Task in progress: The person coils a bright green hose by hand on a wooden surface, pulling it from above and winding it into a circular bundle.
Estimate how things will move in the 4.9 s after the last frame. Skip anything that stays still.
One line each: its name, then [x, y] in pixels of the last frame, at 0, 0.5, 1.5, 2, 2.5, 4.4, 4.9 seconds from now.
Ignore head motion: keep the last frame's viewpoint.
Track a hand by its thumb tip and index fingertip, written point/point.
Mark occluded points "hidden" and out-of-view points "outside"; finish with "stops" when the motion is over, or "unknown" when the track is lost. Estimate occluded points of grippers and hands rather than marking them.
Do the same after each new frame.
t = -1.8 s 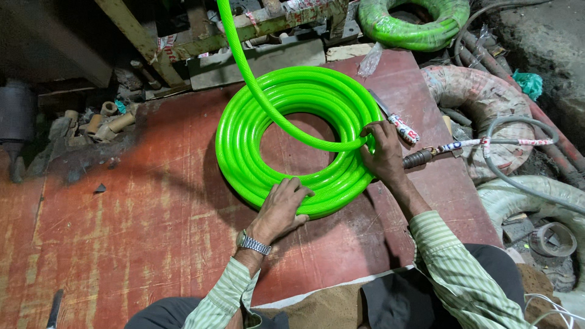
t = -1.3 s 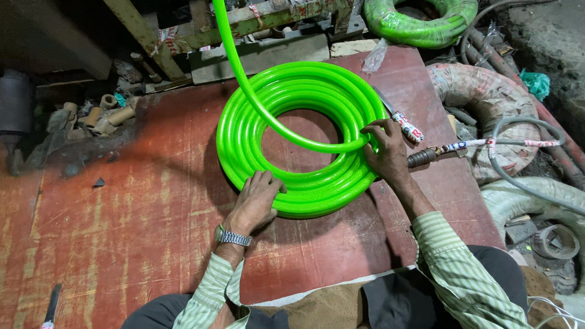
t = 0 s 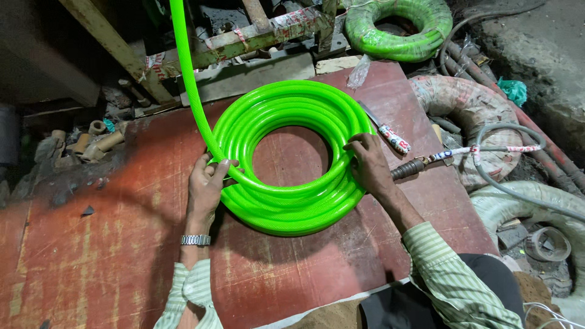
bright green hose: [292, 110] [290, 109] [292, 110] [288, 112] [285, 112] [273, 113] [272, 114]
left hand: [228, 161]/[219, 151] [232, 157]/[221, 154] [225, 160]/[207, 149] [230, 163]/[211, 149] [232, 164]/[214, 147] [230, 170]/[228, 154] [232, 172]/[228, 153]
right hand: [355, 160]/[347, 148] [361, 163]/[354, 147] [321, 202]/[308, 200] [311, 210]/[305, 203] [281, 212]/[277, 204] [323, 11]/[329, 13] [322, 43]/[327, 31]

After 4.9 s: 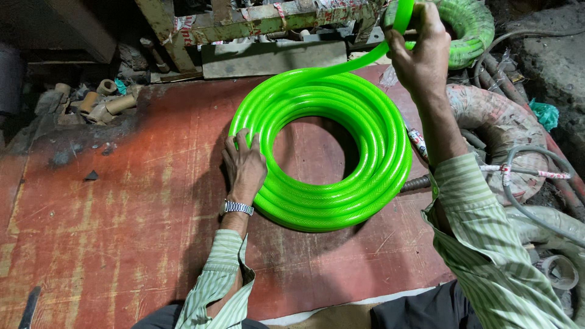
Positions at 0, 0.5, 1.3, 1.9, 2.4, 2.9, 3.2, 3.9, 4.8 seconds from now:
bright green hose: [316, 101] [319, 100] [325, 99] [328, 100] [327, 100] [327, 101] [328, 101] [327, 101] [339, 101]
left hand: [258, 157]/[257, 135] [257, 155]/[256, 136] [259, 130]/[268, 119] [259, 130]/[267, 114] [236, 130]/[245, 116] [262, 166]/[258, 145] [264, 166]/[256, 145] [261, 158]/[256, 140] [326, 76]/[314, 71]
right hand: [392, 31]/[403, 17] [373, 61]/[383, 50] [381, 90]/[391, 76] [381, 99]/[394, 92] [381, 112]/[397, 103] [384, 126]/[388, 111] [385, 127]/[387, 117] [386, 133]/[388, 116] [385, 136]/[380, 121]

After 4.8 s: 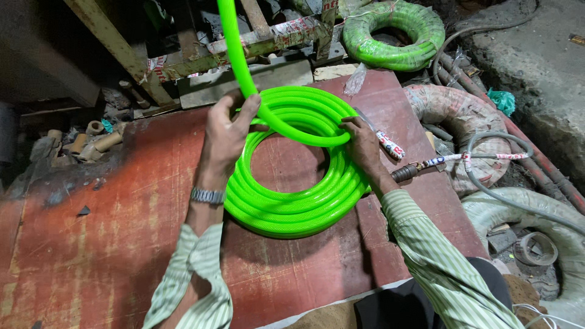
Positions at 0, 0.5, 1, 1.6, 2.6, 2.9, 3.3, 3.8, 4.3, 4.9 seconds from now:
bright green hose: [292, 113] [286, 114] [277, 115] [280, 116] [277, 116] [279, 116] [279, 116] [278, 117] [275, 117] [272, 117]
left hand: [260, 95]/[255, 92] [227, 128]/[230, 123] [234, 143]/[239, 134] [246, 153]/[244, 143] [255, 167]/[249, 158] [255, 165]/[249, 157] [228, 158]/[212, 140] [234, 166]/[224, 147] [228, 157]/[207, 137] [232, 162]/[224, 137]
right hand: [347, 139]/[339, 127] [343, 149]/[336, 132] [329, 142]/[344, 128] [341, 142]/[346, 127] [307, 177]/[304, 163] [300, 200]/[293, 187] [305, 201]/[294, 192] [307, 204]/[302, 198] [261, 201]/[258, 191] [260, 198]/[258, 193]

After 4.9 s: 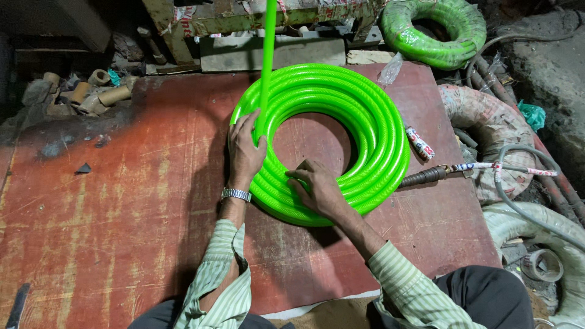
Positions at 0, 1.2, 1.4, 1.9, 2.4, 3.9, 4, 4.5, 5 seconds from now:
bright green hose: [316, 96] [332, 94] [329, 94] [322, 96] [324, 94] [329, 96] stops
left hand: [263, 139]/[259, 110] [265, 143]/[271, 125] [264, 143]/[269, 127] [265, 144]/[267, 126] [264, 145]/[266, 126] [267, 126]/[275, 113] [268, 126]/[276, 113] [266, 121]/[278, 109] [316, 76]/[308, 70]
right hand: [290, 182]/[288, 177] outside outside [394, 18]/[408, 4] [393, 47]/[406, 36] [380, 105]/[393, 97] [378, 107]/[391, 99] [378, 114]/[393, 107] [369, 129]/[373, 111]

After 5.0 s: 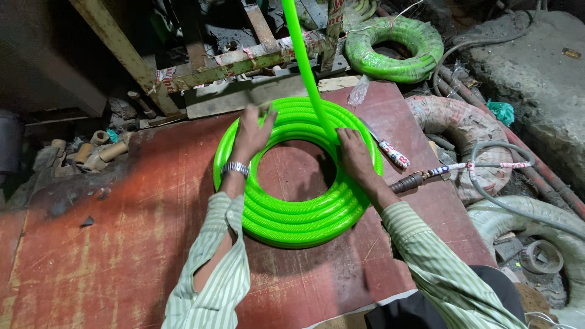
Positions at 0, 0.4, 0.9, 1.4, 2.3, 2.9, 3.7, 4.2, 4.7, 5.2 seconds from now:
left hand: [274, 111]/[270, 106] [300, 46]/[285, 41] [265, 86]/[261, 80] [260, 117]/[260, 105] [268, 153]/[267, 140] [266, 162]/[267, 151] [269, 171]/[262, 160] [240, 147]/[221, 124] [249, 154]/[240, 133] [251, 154]/[242, 135]
right hand: [337, 147]/[336, 131] [341, 155]/[334, 143] [343, 146]/[342, 129] [337, 130]/[350, 134] [340, 150]/[347, 139] [340, 151]/[348, 138] [306, 200]/[302, 189] [307, 201]/[304, 193] [306, 202]/[305, 196] [304, 204]/[299, 198]

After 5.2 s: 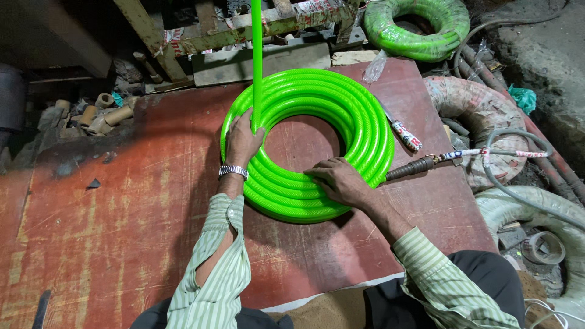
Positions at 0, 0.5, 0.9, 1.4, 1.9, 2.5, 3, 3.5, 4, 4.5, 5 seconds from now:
left hand: [261, 128]/[252, 107] [262, 133]/[258, 112] [272, 133]/[281, 112] [267, 134]/[268, 113] [258, 136]/[272, 116] [268, 140]/[268, 125] [266, 135]/[271, 124] [262, 133]/[273, 116] [257, 130]/[262, 114] [268, 144]/[269, 119] [266, 151]/[269, 119]
right hand: [313, 181]/[308, 175] [311, 180]/[306, 176] [291, 113]/[295, 104] outside [354, 23]/[361, 14] [349, 60]/[357, 52] [346, 85]/[353, 72] [349, 103]/[355, 88] [351, 114]/[363, 103] [354, 129]/[364, 116] [354, 135]/[365, 116]

